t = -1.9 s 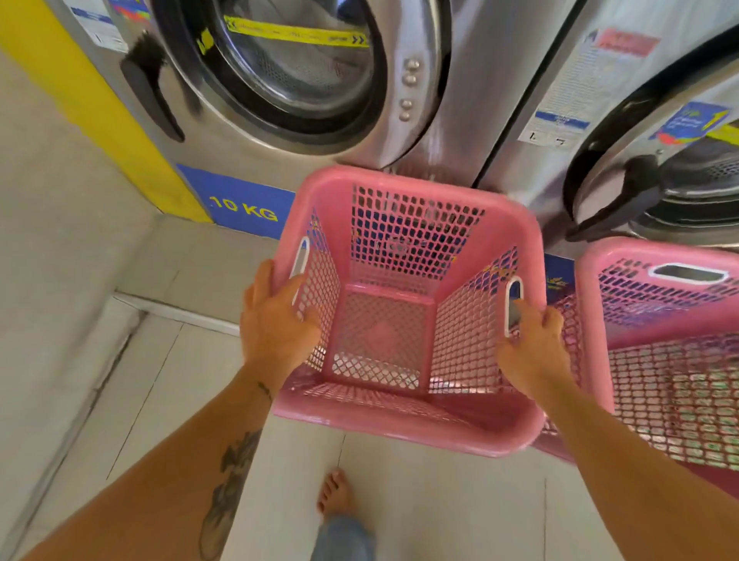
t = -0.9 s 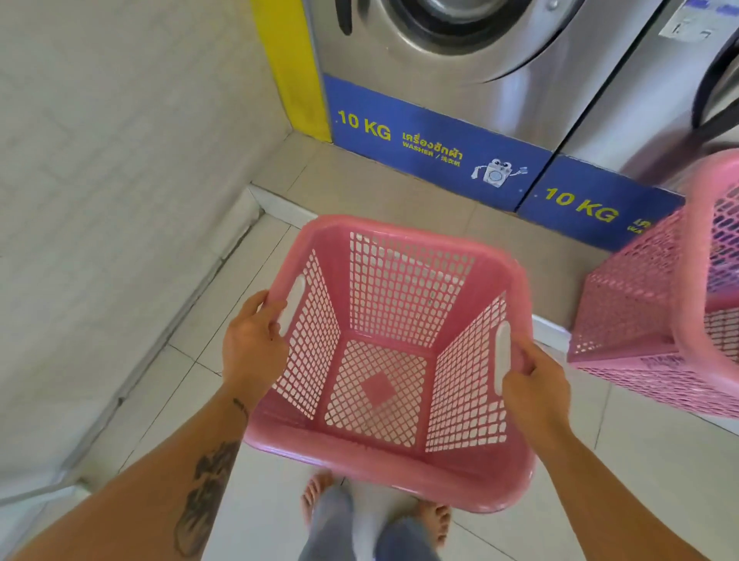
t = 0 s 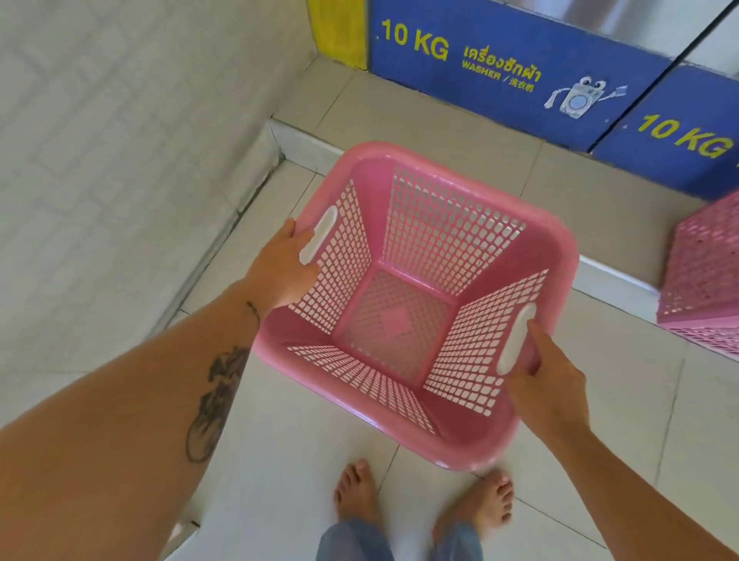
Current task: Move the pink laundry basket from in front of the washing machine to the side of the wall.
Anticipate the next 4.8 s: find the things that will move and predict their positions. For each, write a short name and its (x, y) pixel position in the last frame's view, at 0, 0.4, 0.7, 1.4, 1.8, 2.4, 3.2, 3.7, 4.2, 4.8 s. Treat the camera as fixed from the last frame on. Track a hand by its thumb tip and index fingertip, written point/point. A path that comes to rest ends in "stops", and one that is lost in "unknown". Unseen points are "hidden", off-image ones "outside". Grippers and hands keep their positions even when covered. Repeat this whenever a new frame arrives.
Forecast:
pink laundry basket: (410, 307) (397, 271) stops
pink laundry basket: (704, 278) (704, 278) (704, 278) (704, 278) outside outside (670, 382) (700, 401) stops
left hand: (312, 266)/(310, 225) (334, 260)/(346, 221) (538, 256)/(577, 235) outside outside outside (609, 362)/(619, 332) (711, 354)/(714, 321) outside outside
right hand: (526, 368)/(533, 317) (541, 369)/(547, 320) outside outside outside outside outside outside outside outside

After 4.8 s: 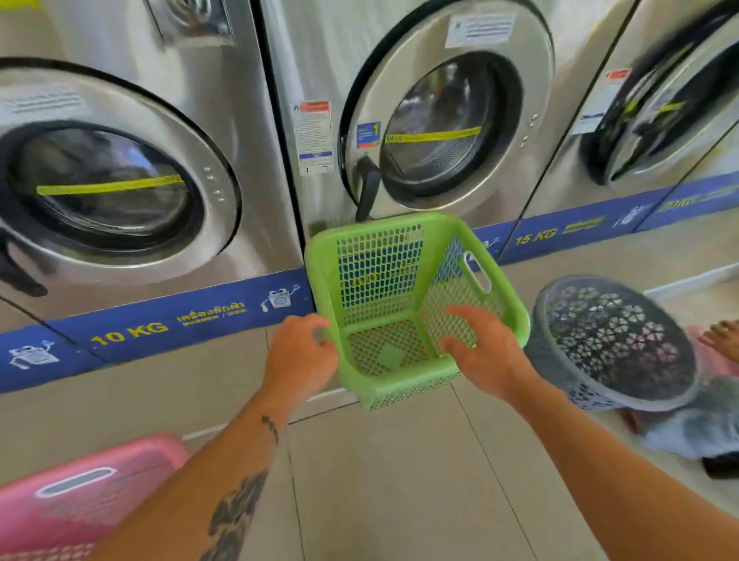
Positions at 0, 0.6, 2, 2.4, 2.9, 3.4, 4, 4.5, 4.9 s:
green laundry basket: (410, 307) (410, 305) (368, 488) (373, 485) (357, 447) stops
left hand: (326, 341)/(331, 320) (338, 320)/(330, 294) (269, 557)/(261, 507) (265, 560)/(262, 511) outside unknown
right hand: (445, 341)/(449, 311) (485, 299)/(485, 274) (469, 497)/(446, 465) (455, 509)/(443, 467) outside/(349, 508) outside outside outside outside

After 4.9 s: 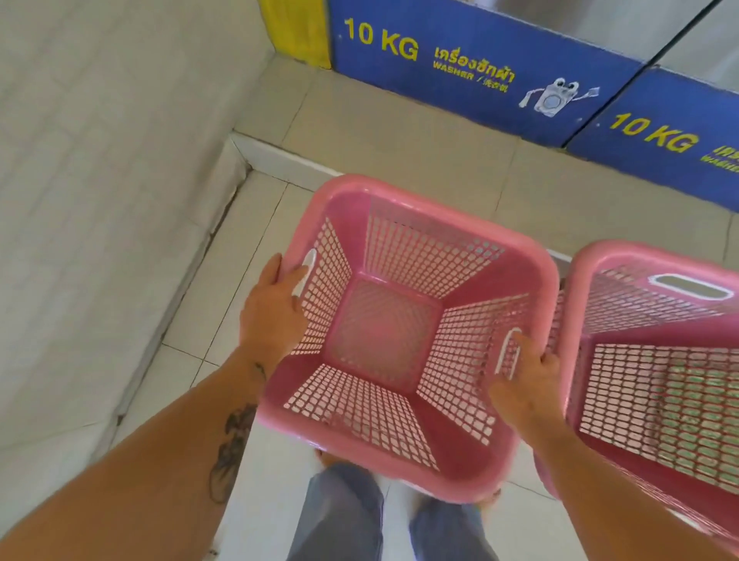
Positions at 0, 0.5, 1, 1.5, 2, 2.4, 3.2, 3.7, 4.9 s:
pink laundry basket: (404, 335) (358, 367) outside hidden hidden hidden hidden hidden outside
left hand: (294, 300)/(302, 265) (181, 366)/(194, 326) unknown
right hand: (499, 382)/(513, 330) (531, 376)/(505, 310) outside unknown

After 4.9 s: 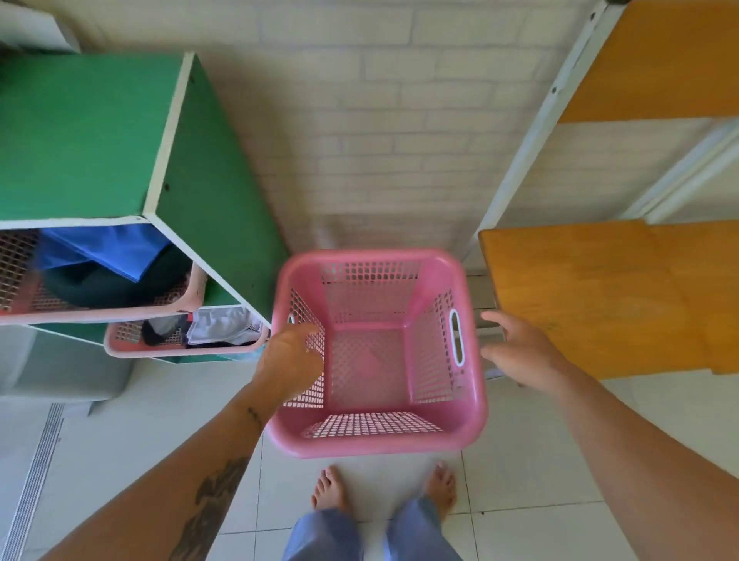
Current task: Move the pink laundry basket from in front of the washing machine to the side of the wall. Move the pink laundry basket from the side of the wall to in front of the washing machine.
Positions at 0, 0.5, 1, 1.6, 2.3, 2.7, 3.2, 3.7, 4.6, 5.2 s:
left hand: (312, 354)/(323, 326) outside unknown
right hand: (490, 353)/(478, 319) outside unknown

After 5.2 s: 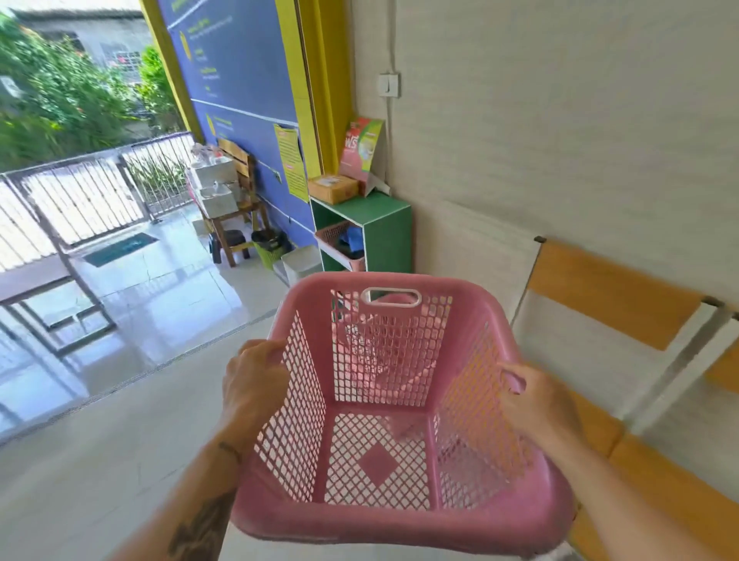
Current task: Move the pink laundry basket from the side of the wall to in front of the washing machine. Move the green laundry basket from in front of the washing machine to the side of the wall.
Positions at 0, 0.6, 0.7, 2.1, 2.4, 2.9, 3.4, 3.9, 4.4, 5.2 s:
pink laundry basket: (395, 416) (395, 273) (399, 275) (393, 344) (417, 333) stops
left hand: (272, 354)/(287, 334) (319, 216)/(327, 205) (329, 214)/(338, 204) (376, 295)/(382, 296) (395, 293)/(406, 294) (449, 433)/(471, 447) unknown
right hand: (506, 386)/(493, 356) (458, 269)/(460, 250) (457, 275)/(460, 256) (415, 336)/(432, 336) (427, 346)/(447, 340) outside unknown

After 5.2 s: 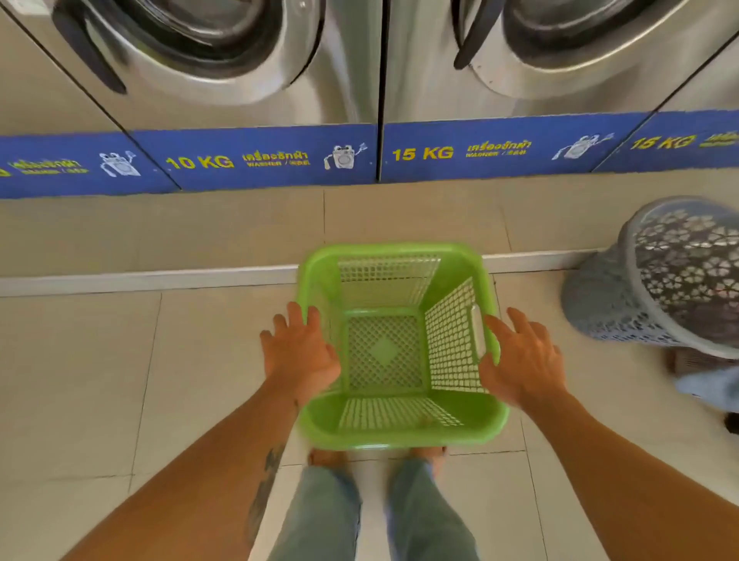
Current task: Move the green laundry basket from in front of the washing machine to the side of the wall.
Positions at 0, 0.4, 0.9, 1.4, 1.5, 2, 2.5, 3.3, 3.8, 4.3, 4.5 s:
green laundry basket: (398, 347) (395, 349) (358, 372) outside outside hidden hidden hidden hidden hidden hidden
left hand: (329, 346)/(311, 311) (313, 361)/(311, 329) (178, 465)/(163, 401) unknown
right hand: (483, 356)/(485, 314) (474, 353)/(480, 322) (496, 336)/(462, 268) outside unknown

